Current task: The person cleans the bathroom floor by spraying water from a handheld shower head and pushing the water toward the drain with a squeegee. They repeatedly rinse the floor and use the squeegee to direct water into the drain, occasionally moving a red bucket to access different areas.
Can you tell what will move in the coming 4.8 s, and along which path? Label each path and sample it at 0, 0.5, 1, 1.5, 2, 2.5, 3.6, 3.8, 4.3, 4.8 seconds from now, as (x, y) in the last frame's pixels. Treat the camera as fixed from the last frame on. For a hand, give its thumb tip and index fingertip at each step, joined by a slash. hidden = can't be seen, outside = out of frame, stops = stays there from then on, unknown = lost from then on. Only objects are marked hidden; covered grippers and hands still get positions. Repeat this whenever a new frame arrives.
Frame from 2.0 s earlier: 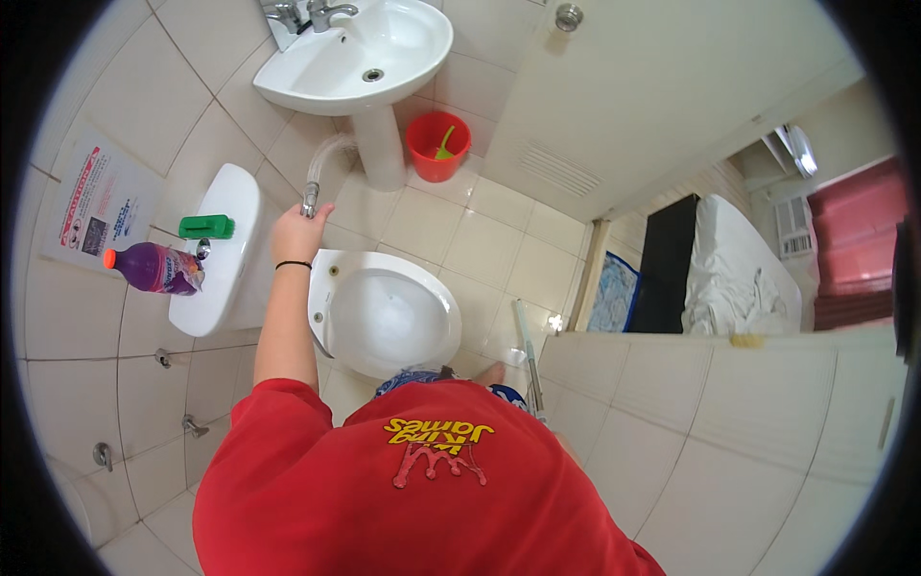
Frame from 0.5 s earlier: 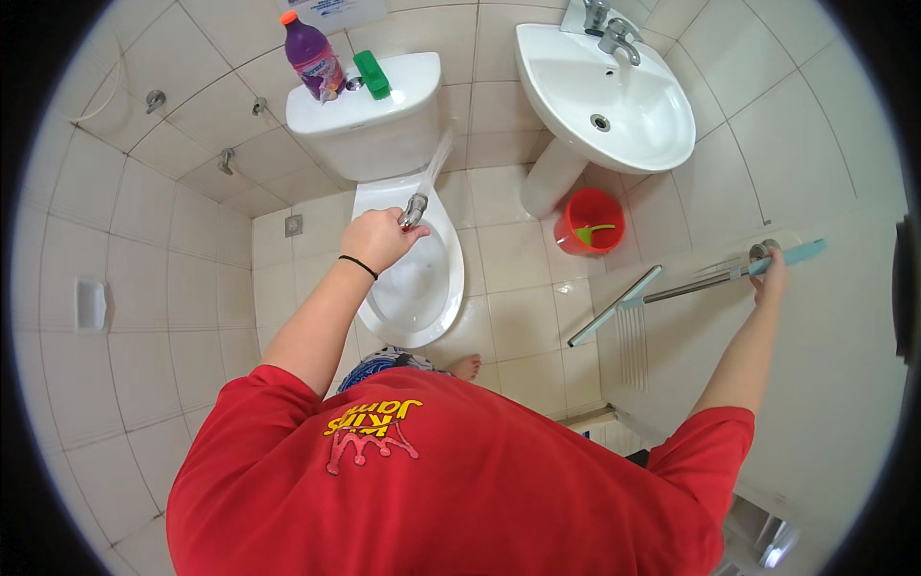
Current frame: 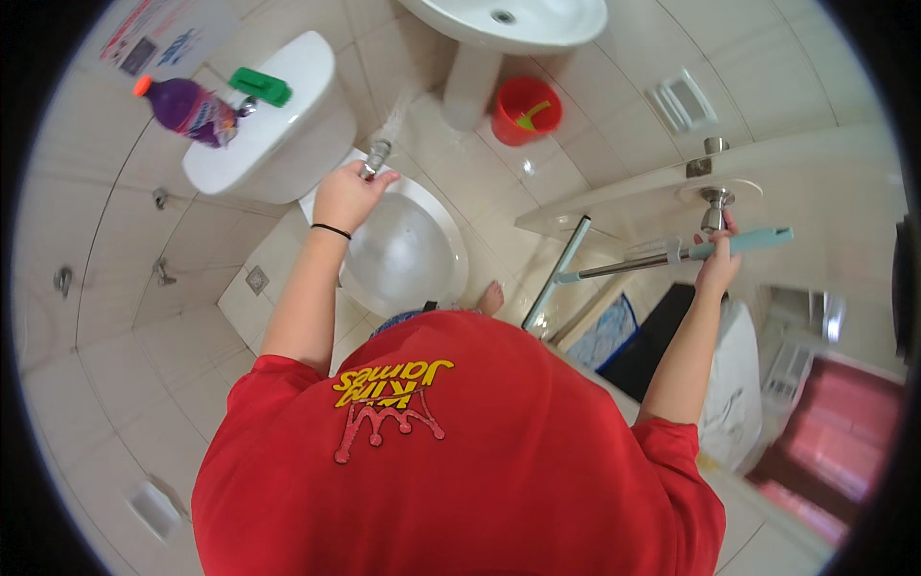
chrome handheld sprayer with hose: (376, 160) (412, 158) (399, 157) (413, 155) (460, 178) (590, 197) (596, 202) (587, 199) (586, 215) (594, 215)
light blue floor squeegee: (640, 264) (611, 426) (637, 418) (673, 355) (721, 304) (700, 342) (633, 290) (605, 276) (595, 266) (579, 264)
white bathroom door: (705, 194) (702, 350) (714, 357) (714, 357) (717, 352) (716, 365) stops
left hand: (395, 177)/(365, 188) (428, 182)/(394, 186) (414, 179)/(387, 185) (431, 176)/(395, 185) (477, 204)/(454, 203) (597, 223)/(570, 213) (606, 228)/(582, 217) (597, 225)/(574, 214) (599, 238)/(580, 224) (609, 235)/(586, 222)
right hand: (716, 233)/(725, 212) (673, 449)/(678, 447) (721, 437)/(716, 437) (773, 327)/(763, 323) (792, 336)/(789, 338) (775, 342)/(773, 346) (652, 296)/(645, 291) (621, 291)/(615, 289) (584, 268)/(581, 269) (573, 266)/(574, 269)

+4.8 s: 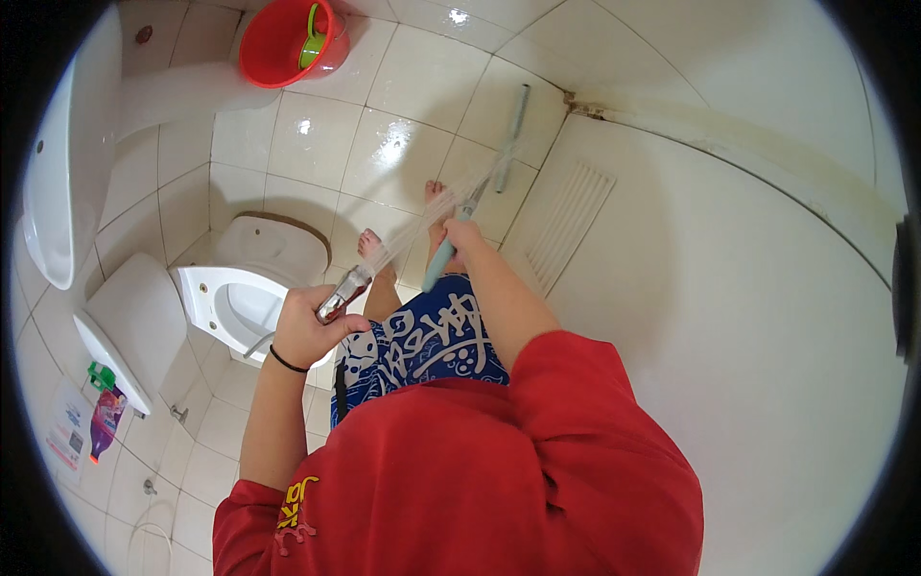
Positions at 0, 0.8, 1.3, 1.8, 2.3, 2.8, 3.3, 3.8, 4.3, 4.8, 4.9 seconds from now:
chrome handheld sprayer with hose: (343, 295) (281, 292) (250, 265) (261, 302) (321, 330) (330, 340) (335, 322) (246, 306) (266, 292) (274, 351) (277, 365)
light blue floor squeegee: (472, 202) (492, 198) (411, 155) (412, 201) (390, 228) (401, 239) stops
red plastic bucket: (292, 43) (292, 43) (292, 43) (292, 43) (292, 43) (321, 49) (290, 107) (259, 192) (210, 339) (218, 375) (217, 373)
lime green water dipper: (311, 48) (311, 48) (311, 48) (311, 48) (311, 48) (311, 48) (292, 101) (276, 165) (259, 260) (255, 328) (255, 343)
left hand: (373, 328)/(333, 320) (314, 301)/(291, 315) (277, 287)/(250, 296) (271, 311)/(267, 319) (326, 333)/(325, 341) (338, 345)/(331, 360) (343, 328)/(330, 315) (254, 307)/(244, 293) (263, 291)/(267, 273) (248, 361)/(243, 342) (249, 365)/(244, 347)
right hand: (452, 225)/(454, 230) (474, 204)/(476, 210) (396, 179)/(396, 186) (389, 229)/(390, 235) (369, 209)/(380, 179) (345, 89)/(349, 85) (359, 83)/(360, 79) (279, 155)/(275, 150) (278, 370)/(273, 353) (285, 405)/(290, 396) (282, 401)/(286, 391)

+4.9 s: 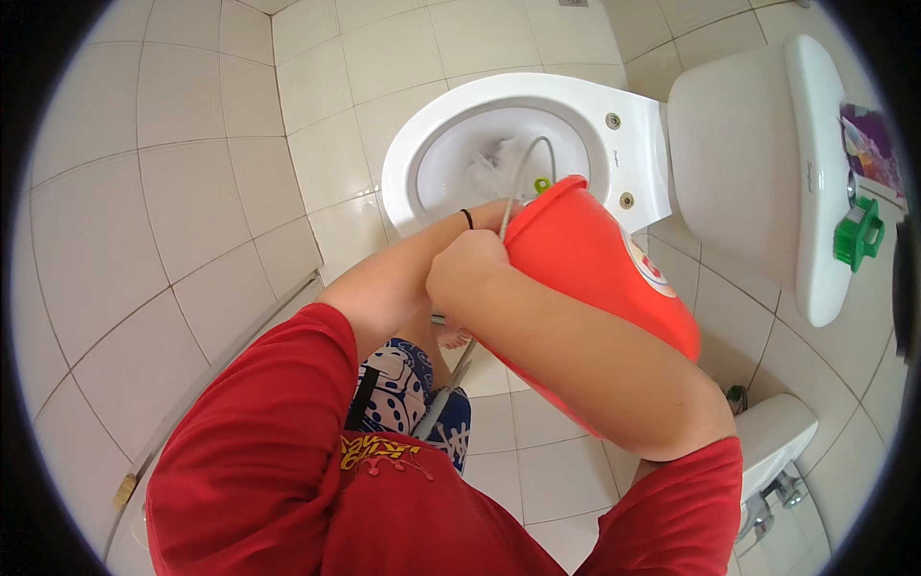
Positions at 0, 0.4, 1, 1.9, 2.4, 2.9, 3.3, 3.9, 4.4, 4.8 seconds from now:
chrome handheld sprayer with hose: (493, 226) (454, 164) (467, 229) (622, 247) (549, 542) (570, 545) (590, 533) (597, 518) (598, 505) (586, 506)
light blue floor squeegee: (452, 382) (452, 382) (452, 382) (468, 386) (470, 484) (456, 509) (470, 489) (466, 487) stops
red plastic bucket: (597, 281) (626, 301) (529, 185) (590, 327) stops
lime green water dipper: (541, 186) (511, 205) (499, 184) (526, 176) (526, 176) hidden hidden hidden hidden hidden
left hand: (542, 222)/(559, 228) (461, 164)/(483, 156) (474, 269)/(469, 244) (583, 291)/(601, 242) (530, 549)/(548, 539) (561, 547)/(562, 542) (583, 533)/(582, 528) (590, 520)/(589, 512) (590, 508)/(591, 498) (577, 509)/(580, 500)
right hand: (465, 323)/(465, 297) (495, 314)/(510, 286) (521, 299)/(526, 301) (427, 364)/(447, 360) (441, 459)/(442, 445) (412, 484)/(416, 470) (429, 466)/(432, 453) (427, 467)/(425, 452) stops

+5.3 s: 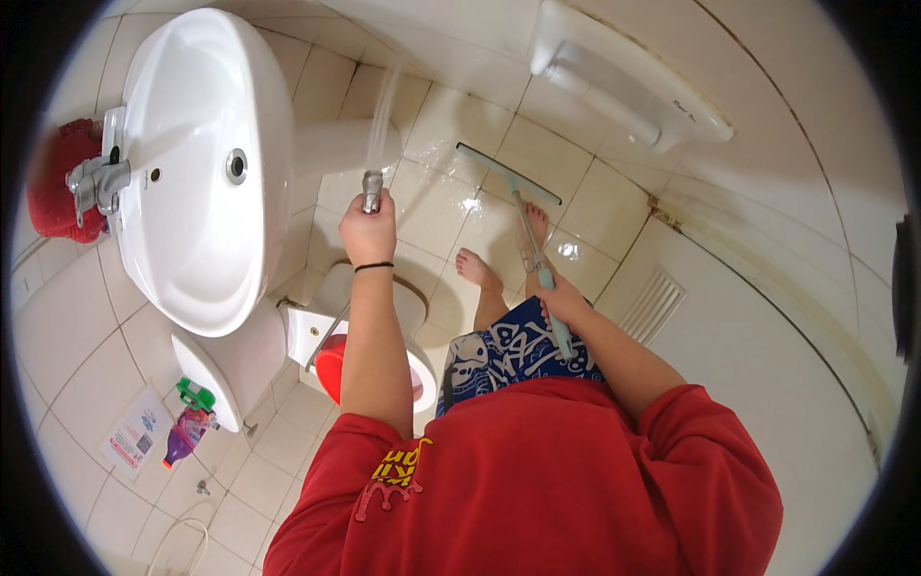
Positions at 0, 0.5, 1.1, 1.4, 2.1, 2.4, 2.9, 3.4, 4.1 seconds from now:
chrome handheld sprayer with hose: (371, 192) (400, 202) (435, 222) (464, 245) (454, 310) (431, 303) (452, 307) (432, 282) (386, 292)
light blue floor squeegee: (532, 243) (530, 239) (562, 239) (592, 255) (524, 229) (468, 235) (456, 223) (475, 171) (454, 183)
left hand: (383, 190)/(378, 207) (411, 204)/(400, 219) (444, 228)/(429, 239) (472, 253)/(454, 258) (459, 322)/(440, 319) (436, 311)/(417, 315) (456, 311)/(440, 316) (443, 285)/(425, 296) (395, 290)/(388, 292)
right hand: (538, 293)/(542, 289) (538, 291)/(541, 280) (560, 286)/(562, 287) (590, 287)/(587, 292) (490, 235)/(491, 240) (456, 283)/(460, 284) (428, 288)/(437, 285) (462, 245)/(474, 238) (465, 224)/(468, 234)

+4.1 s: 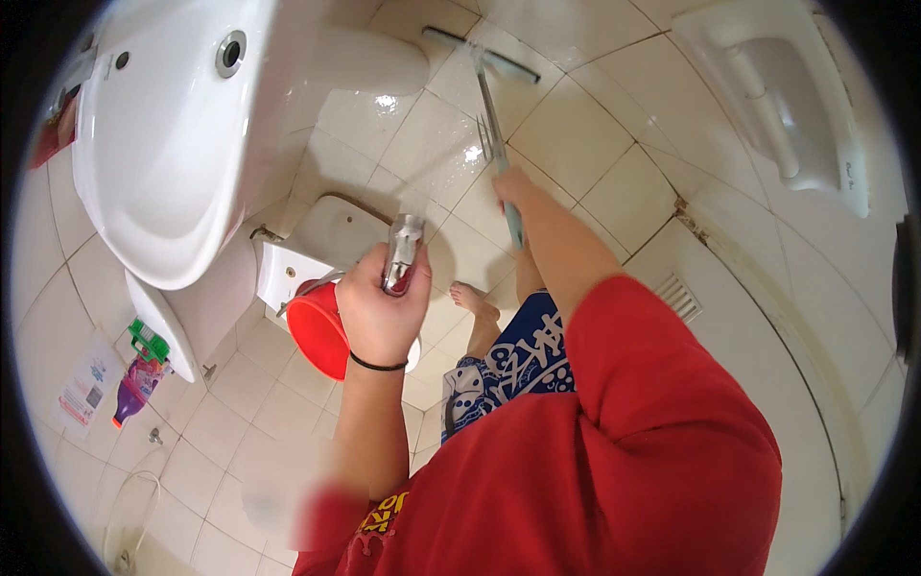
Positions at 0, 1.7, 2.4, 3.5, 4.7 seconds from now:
chrome handheld sprayer with hose: (401, 253) (343, 422) (327, 391) (389, 374) (435, 340)
light blue floor squeegee: (492, 127) (378, 259) (508, 194) (579, 215) (567, 241)
left hand: (416, 254)/(404, 254) (349, 429)/(339, 428) (334, 398)/(325, 402) (391, 386)/(383, 387) (439, 352)/(428, 348)
right hand: (494, 177)/(496, 190) (376, 290)/(376, 296) (483, 244)/(484, 239) (564, 263)/(566, 266) (573, 312)/(579, 301)

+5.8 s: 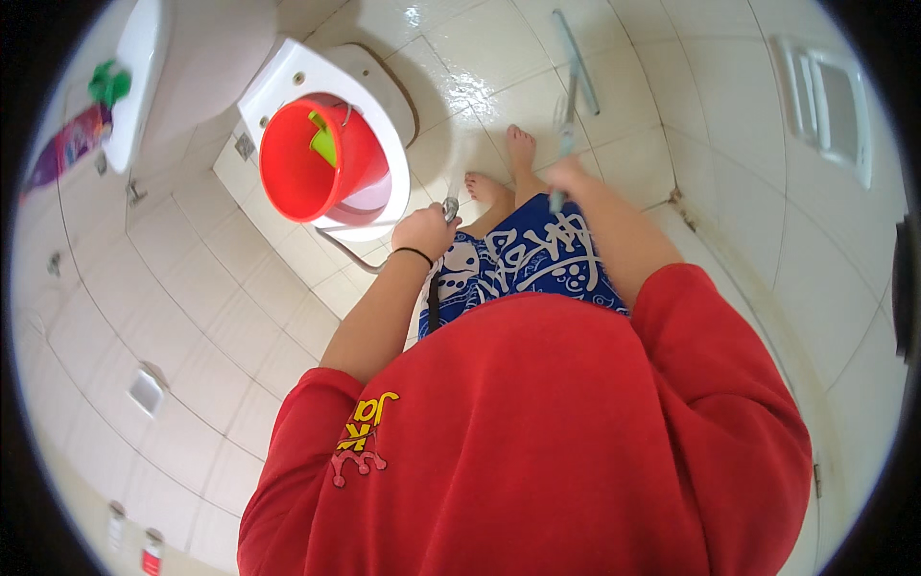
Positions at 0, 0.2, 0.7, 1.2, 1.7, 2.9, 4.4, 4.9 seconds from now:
chrome handheld sprayer with hose: (449, 210) (423, 231) (412, 246) (400, 259) (309, 289) (305, 399) (279, 377) (350, 351)
light blue floor squeegee: (568, 122) (502, 148) (519, 95) (479, 140) (327, 213) (328, 244) (327, 196) (462, 237)
left hand: (458, 221)/(436, 222) (434, 240)/(417, 243) (418, 250)/(414, 259) (404, 262)/(405, 270) (313, 286)/(321, 290) (299, 389)/(307, 385) (272, 368)/(283, 369) (353, 348)/(347, 351)
right hand: (547, 177)/(551, 177) (502, 212)/(503, 210) (546, 129)/(553, 129) (483, 172)/(485, 173) (330, 216)/(331, 215) (338, 244)/(340, 246) (361, 215)/(363, 208) (517, 236)/(513, 228)

